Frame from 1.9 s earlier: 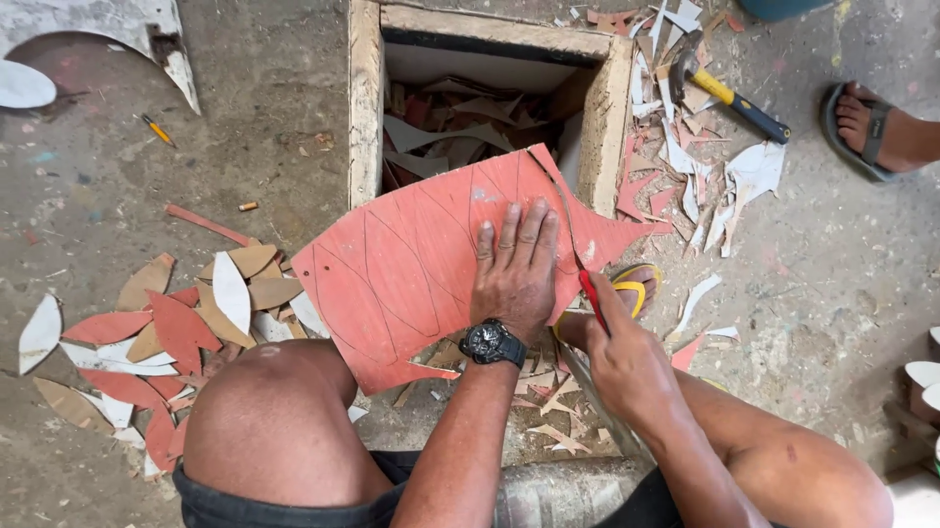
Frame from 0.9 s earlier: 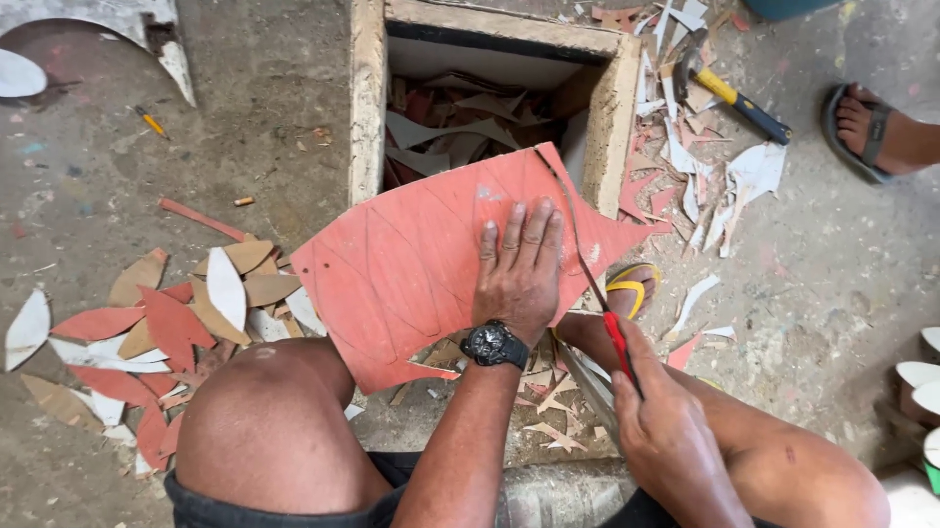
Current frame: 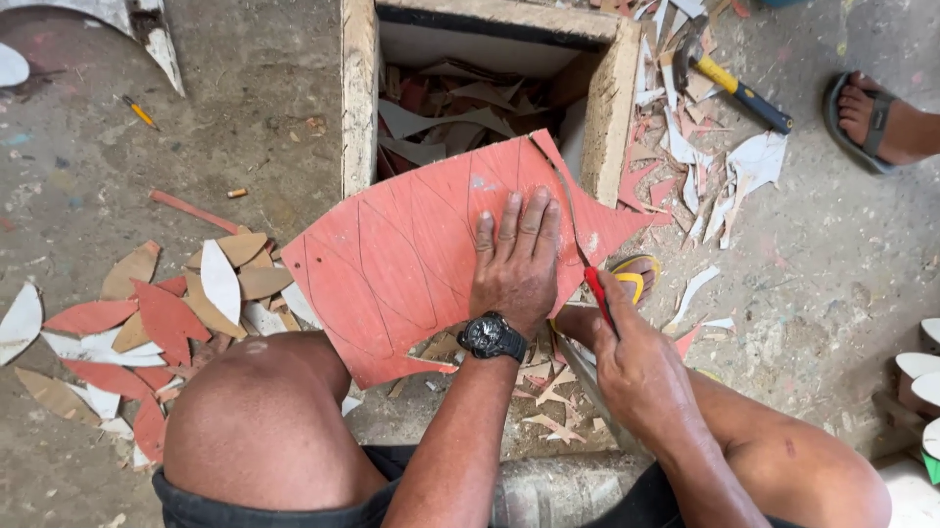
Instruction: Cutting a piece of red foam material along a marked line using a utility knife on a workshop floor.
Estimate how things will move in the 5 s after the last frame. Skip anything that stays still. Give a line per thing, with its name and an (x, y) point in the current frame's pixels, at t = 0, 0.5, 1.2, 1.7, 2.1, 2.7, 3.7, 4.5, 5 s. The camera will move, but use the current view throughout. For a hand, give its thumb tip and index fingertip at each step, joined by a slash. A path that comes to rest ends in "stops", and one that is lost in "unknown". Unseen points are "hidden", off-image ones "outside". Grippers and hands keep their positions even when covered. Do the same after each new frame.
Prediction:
narrow hand saw with red and black handle: (590, 274) (646, 379) (583, 265) (598, 280) (634, 361) (584, 267) (582, 269) (587, 268) (636, 357)
left hand: (545, 238)/(554, 202) (543, 238)/(554, 201) (545, 237)/(554, 201) (539, 239)/(553, 202) (537, 241)/(552, 200) (548, 239)/(552, 203) (549, 241)/(554, 206) (574, 257)/(573, 218) (562, 255)/(570, 223)
right hand: (598, 319)/(604, 267) (668, 462)/(671, 392) (589, 308)/(595, 260) (606, 337)/(613, 283) (650, 434)/(657, 367) (588, 314)/(594, 261) (584, 316)/(590, 261) (584, 312)/(596, 259) (646, 427)/(642, 356)

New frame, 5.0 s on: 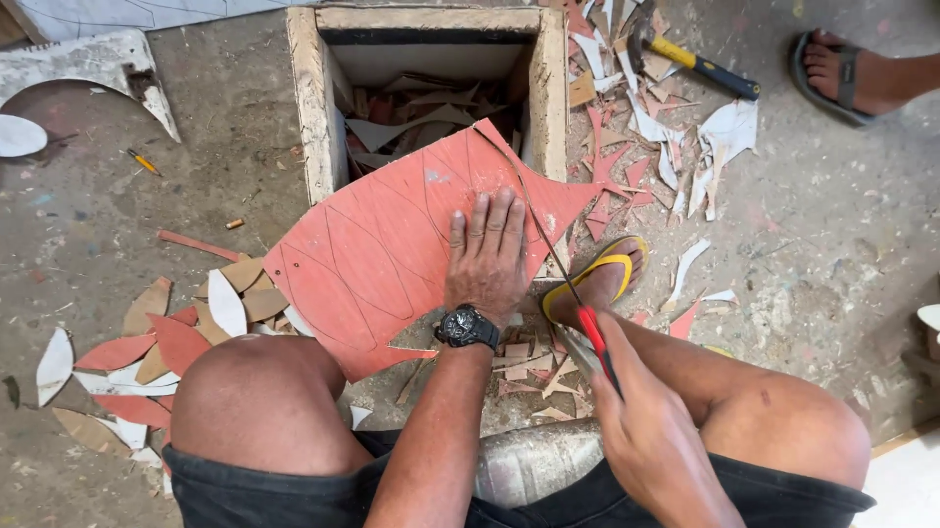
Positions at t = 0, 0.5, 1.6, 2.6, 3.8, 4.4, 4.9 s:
narrow hand saw with red and black handle: (583, 309) (561, 275) (546, 251) (543, 249) (544, 241) (549, 247) (540, 250)
pointed red board offcut: hidden hidden hidden hidden (551, 201) (568, 216) (591, 224)
left hand: (520, 232)/(520, 200) (523, 233)/(519, 198) (521, 235)/(517, 200) (524, 235)/(519, 199) (551, 224)/(545, 175) (563, 238)/(579, 197) (590, 241)/(607, 238)
right hand: (596, 372)/(591, 309) (572, 319)/(567, 266) (553, 294)/(558, 245) (552, 287)/(553, 237) (548, 310)/(546, 242) (549, 292)/(548, 239) (533, 299)/(535, 295)

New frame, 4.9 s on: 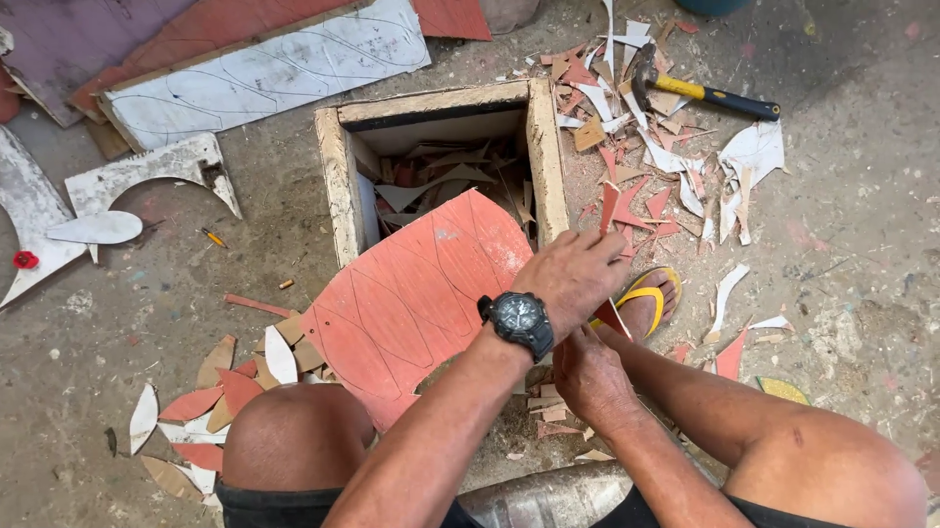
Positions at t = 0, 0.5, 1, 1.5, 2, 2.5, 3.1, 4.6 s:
red board with traced leaf outlines: (419, 301) (419, 301) (419, 301) (419, 301) (422, 303) (482, 329) (502, 338) (508, 333)
narrow hand saw with red and black handle: (552, 295) (547, 297) (549, 297) (548, 298) (553, 287) (582, 283) (585, 296) (585, 325)
pointed red board offcut: (607, 264) (665, 288) (792, 308) (590, 292) (590, 292) hidden hidden hidden
left hand: (596, 285)/(612, 281) (659, 313)/(661, 320) (796, 315)/(765, 300) (468, 202)/(466, 186) (449, 219)/(418, 232) (507, 243)/(483, 251) (537, 246)/(523, 256) (533, 238)/(525, 259)
right hand: (551, 343)/(554, 339) (542, 340)/(560, 349) (562, 295)/(581, 340) (557, 341)/(553, 291) (564, 341)/(560, 286) (589, 345)/(601, 283) (591, 355)/(605, 295) (592, 390)/(605, 334)

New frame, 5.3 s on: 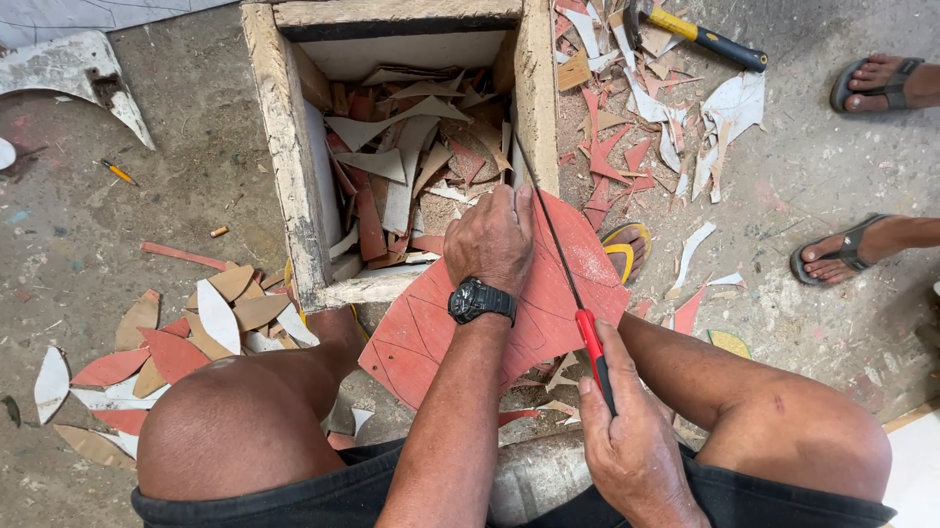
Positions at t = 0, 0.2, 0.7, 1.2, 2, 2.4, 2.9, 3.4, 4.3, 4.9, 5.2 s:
narrow hand saw with red and black handle: (582, 311) (581, 311) (579, 306) (576, 303) (555, 259) (566, 282) (569, 277) (556, 259) (586, 327) (556, 250) (547, 234)
right hand: (587, 387)/(602, 322) (586, 389)/(604, 324) (583, 383)/(599, 319) (583, 377)/(595, 313) (556, 324)/(563, 260) (569, 354)/(578, 285) (575, 350)/(583, 284) (560, 327)/(573, 261) (596, 397)/(594, 324) (562, 320)/(572, 253) (553, 287)/(561, 231)

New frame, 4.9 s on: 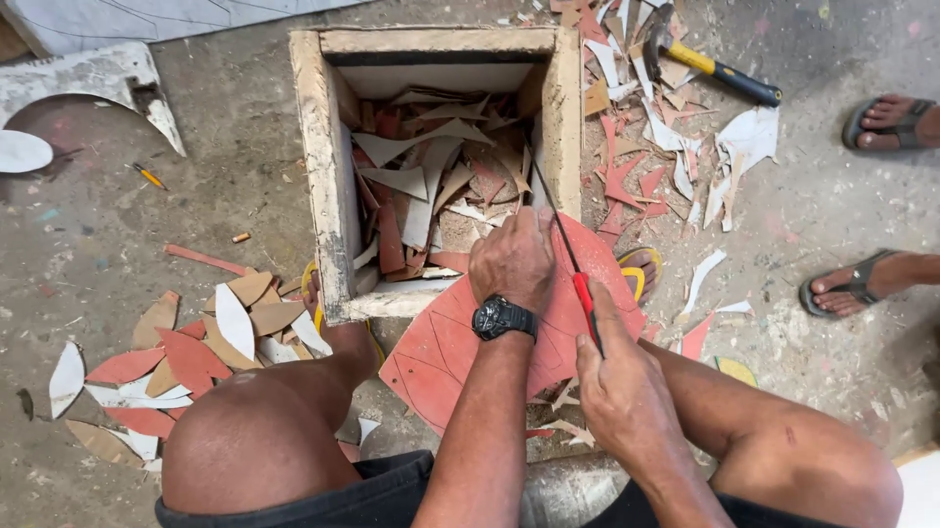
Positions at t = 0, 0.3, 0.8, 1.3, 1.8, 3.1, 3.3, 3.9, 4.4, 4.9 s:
narrow hand saw with red and black handle: (579, 276) (571, 260) (610, 355) (612, 353) (575, 280) (576, 267) (622, 365) (596, 317) (577, 264) (596, 308)
left hand: (549, 214)/(534, 240) (549, 208)/(534, 236) (547, 212)/(533, 235) (544, 211)/(532, 236) (537, 213)/(529, 235) (542, 229)/(529, 213) stops
right hand: (583, 344)/(593, 279) (575, 312)/(583, 258) (621, 428)/(623, 359) (624, 427)/(627, 358) (581, 337)/(587, 272) (584, 321)/(585, 259) (646, 440)/(640, 369) (606, 386)/(608, 318) (585, 322)/(584, 259) (610, 373)/(597, 306)

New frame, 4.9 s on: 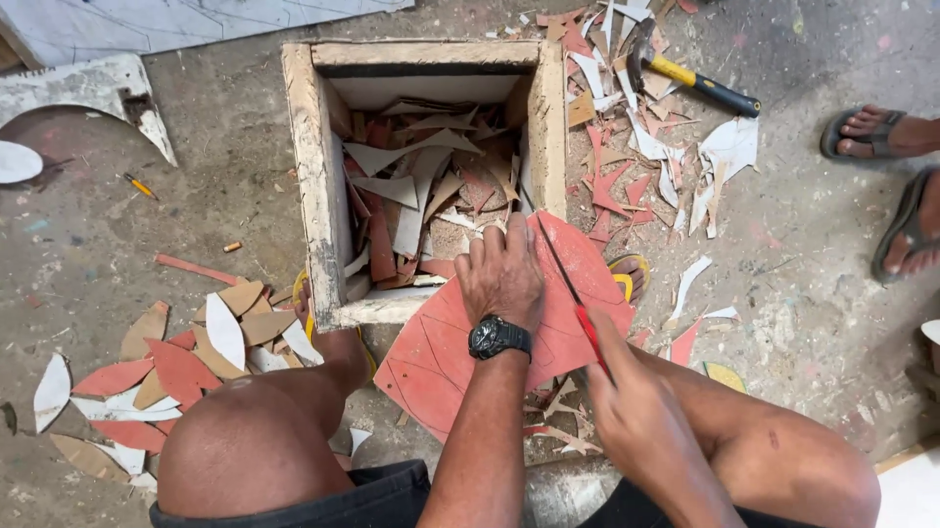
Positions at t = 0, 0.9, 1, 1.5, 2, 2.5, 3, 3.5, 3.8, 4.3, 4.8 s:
narrow hand saw with red and black handle: (580, 308) (566, 278) (573, 280) (639, 412) (571, 283) (564, 274) (621, 379) (606, 368) (570, 289) (611, 364) (613, 368)
left hand: (530, 234)/(517, 216) (534, 234)/(519, 212) (536, 234)/(522, 214) (543, 233)/(523, 229) (536, 234)/(516, 214) (540, 218)/(519, 200) (535, 215)/(520, 217) stops
right hand: (594, 372)/(581, 307) (575, 335)/(576, 274) (582, 341)/(584, 281) (642, 459)/(637, 390) (587, 339)/(576, 281) (566, 334)/(573, 274) (641, 453)/(645, 385) (627, 445)/(618, 377) (581, 342)/(575, 284) (633, 433)/(635, 368) (626, 435)/(606, 366)

